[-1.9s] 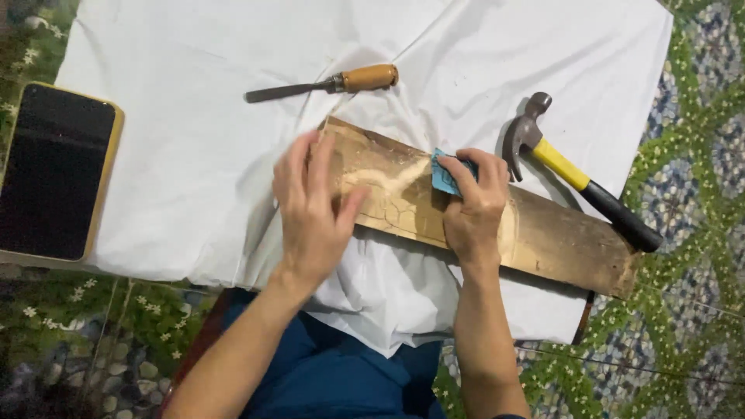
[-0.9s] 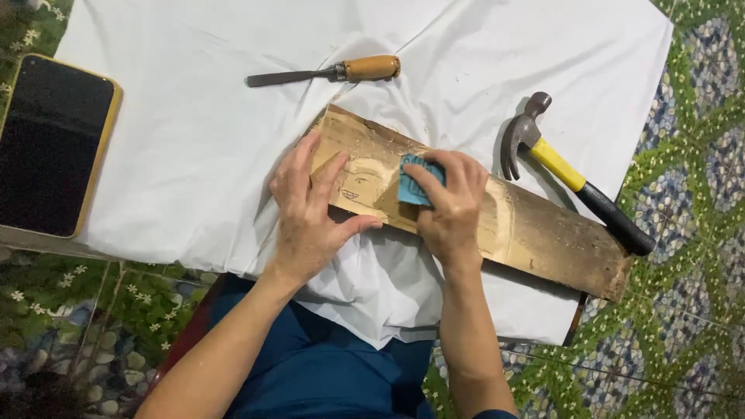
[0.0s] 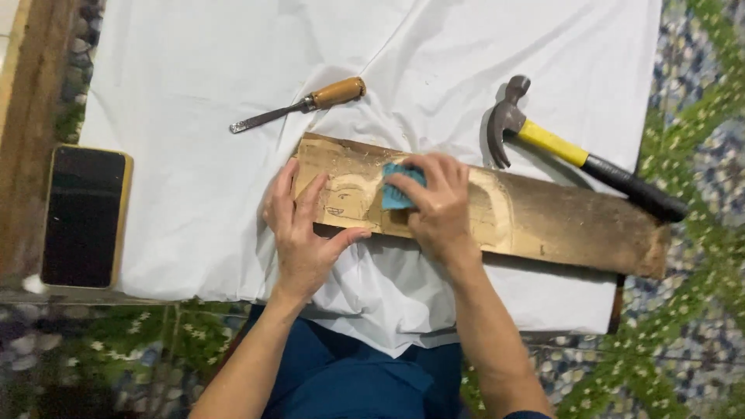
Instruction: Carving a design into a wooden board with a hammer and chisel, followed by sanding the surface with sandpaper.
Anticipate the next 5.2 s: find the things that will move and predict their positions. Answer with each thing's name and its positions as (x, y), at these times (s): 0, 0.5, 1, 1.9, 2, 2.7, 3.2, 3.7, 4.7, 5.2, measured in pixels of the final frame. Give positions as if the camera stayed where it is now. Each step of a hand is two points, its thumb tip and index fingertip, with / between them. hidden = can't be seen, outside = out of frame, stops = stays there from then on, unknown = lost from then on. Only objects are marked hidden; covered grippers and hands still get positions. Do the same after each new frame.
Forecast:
blue folded sandpaper: (400, 187) (409, 182) (416, 179) (394, 195) (406, 189) (411, 181) (397, 190) (398, 190) (382, 197) (377, 195)
right hand: (416, 199)/(386, 182) (425, 189)/(403, 174) (421, 185)/(410, 171) (396, 206)/(387, 186) (403, 199)/(397, 183) (426, 198)/(406, 171) (394, 192)/(387, 182) (395, 190)/(387, 181) (358, 220)/(363, 187) (359, 213)/(363, 186)

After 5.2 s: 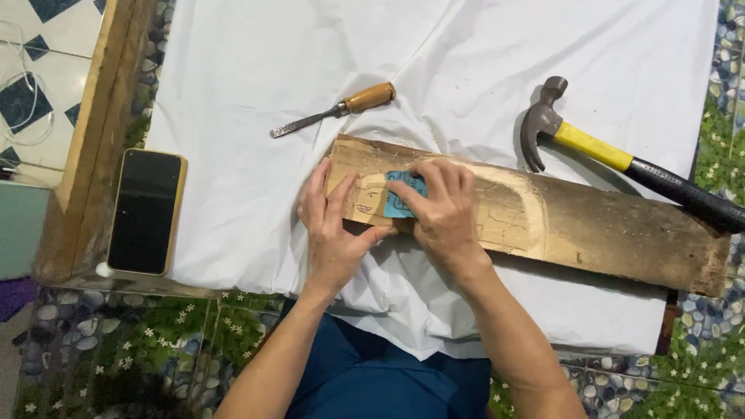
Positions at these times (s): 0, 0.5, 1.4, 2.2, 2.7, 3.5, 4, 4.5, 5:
blue folded sandpaper: (404, 194) (419, 191) (420, 189) (454, 170) (433, 179) (439, 175) (435, 179) (444, 172) (439, 176)
right hand: (386, 211)/(391, 186) (415, 194)/(409, 187) (415, 188)/(412, 182) (456, 172)/(447, 163) (421, 187)/(426, 173) (451, 176)/(429, 170) (423, 186)/(427, 171) (438, 179)/(437, 169) (442, 178)/(432, 171)

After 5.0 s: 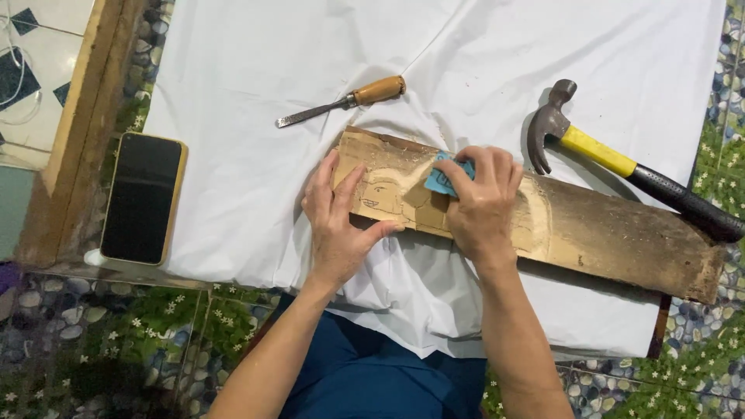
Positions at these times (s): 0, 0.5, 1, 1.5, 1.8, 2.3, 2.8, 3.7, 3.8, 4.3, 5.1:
blue folded sandpaper: (447, 175) (428, 189) (415, 196) (457, 171) (445, 176) (442, 178) (447, 172) (468, 170) (487, 164) (472, 168) (452, 175)
right hand: (449, 176)/(439, 169) (421, 188)/(419, 184) (398, 207)/(411, 191) (460, 173)/(452, 165) (431, 181)/(433, 171) (424, 188)/(435, 170) (440, 176)/(441, 166) (466, 173)/(453, 164) (496, 168)/(476, 159) (477, 169)/(457, 166) (461, 186)/(438, 168)

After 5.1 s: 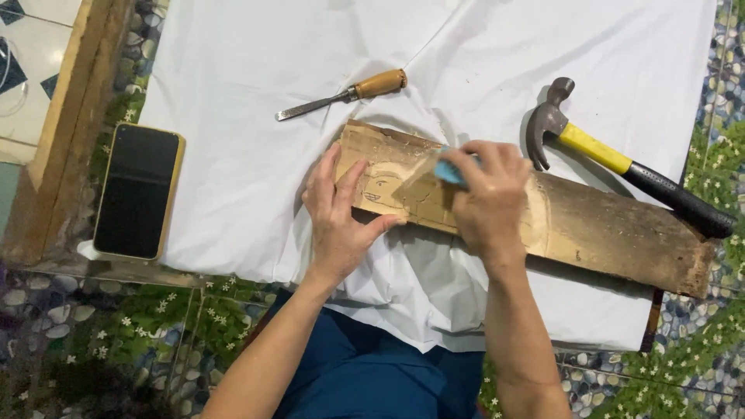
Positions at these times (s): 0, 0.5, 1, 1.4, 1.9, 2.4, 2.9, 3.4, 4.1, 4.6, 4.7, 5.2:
blue folded sandpaper: (454, 169) (459, 163) (429, 183) (419, 187) (427, 181) (423, 191) (429, 187) (419, 181) (429, 181) (426, 182) (431, 179) (447, 169)
right hand: (463, 180)/(440, 161) (471, 173)/(453, 160) (443, 186)/(420, 177) (412, 187)/(412, 180) (416, 186)/(422, 175) (419, 193)/(410, 187) (423, 189)/(415, 180) (402, 196)/(408, 177) (432, 185)/(418, 176) (427, 184)/(413, 181) (436, 181)/(420, 178) (446, 172)/(441, 167)

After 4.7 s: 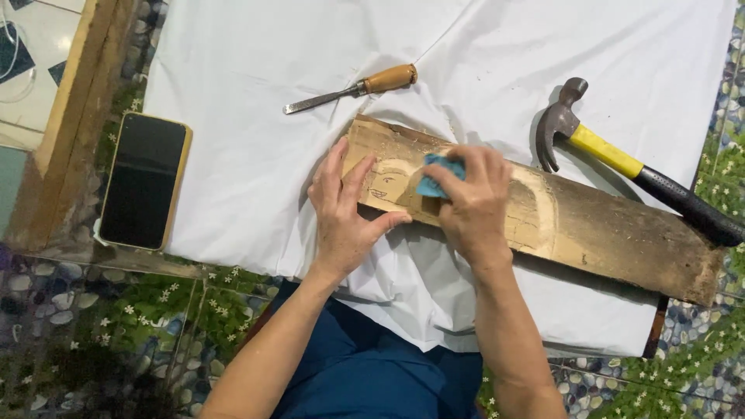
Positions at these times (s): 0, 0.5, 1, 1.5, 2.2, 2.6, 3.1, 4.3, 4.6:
blue folded sandpaper: (438, 177) (454, 167) (450, 171) (450, 168) (452, 167) (444, 179) (440, 177) (480, 212) (473, 250)
left hand: (415, 221)/(372, 158) (415, 220)/(372, 159) (415, 221)/(372, 159) (415, 221)/(372, 160) (414, 220)/(373, 159) (415, 221)/(374, 159) (414, 220)/(372, 158) (463, 252)/(447, 201) (457, 242)/(459, 233)
right hand: (443, 179)/(427, 176) (453, 171)/(448, 166) (441, 173)/(440, 166) (445, 171)/(440, 166) (455, 170)/(446, 162) (446, 177)/(434, 173) (441, 176)/(429, 171) (459, 220)/(461, 200) (461, 271)/(461, 237)

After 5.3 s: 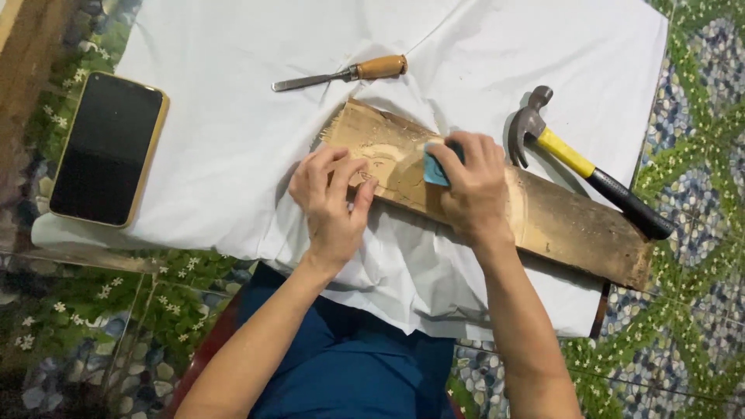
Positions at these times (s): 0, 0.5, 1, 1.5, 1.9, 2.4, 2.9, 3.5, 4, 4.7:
blue folded sandpaper: (441, 164) (440, 155) (452, 153) (443, 156) (450, 153) (422, 168) (420, 167) (411, 162) stops
right hand: (458, 164)/(430, 150) (440, 159)/(430, 146) (446, 153)/(444, 142) (443, 158)/(434, 151) (451, 156)/(441, 147) (427, 170)/(416, 158) (414, 169)/(408, 155) (407, 170)/(396, 153) (415, 168)/(401, 160) (409, 165)/(394, 153)

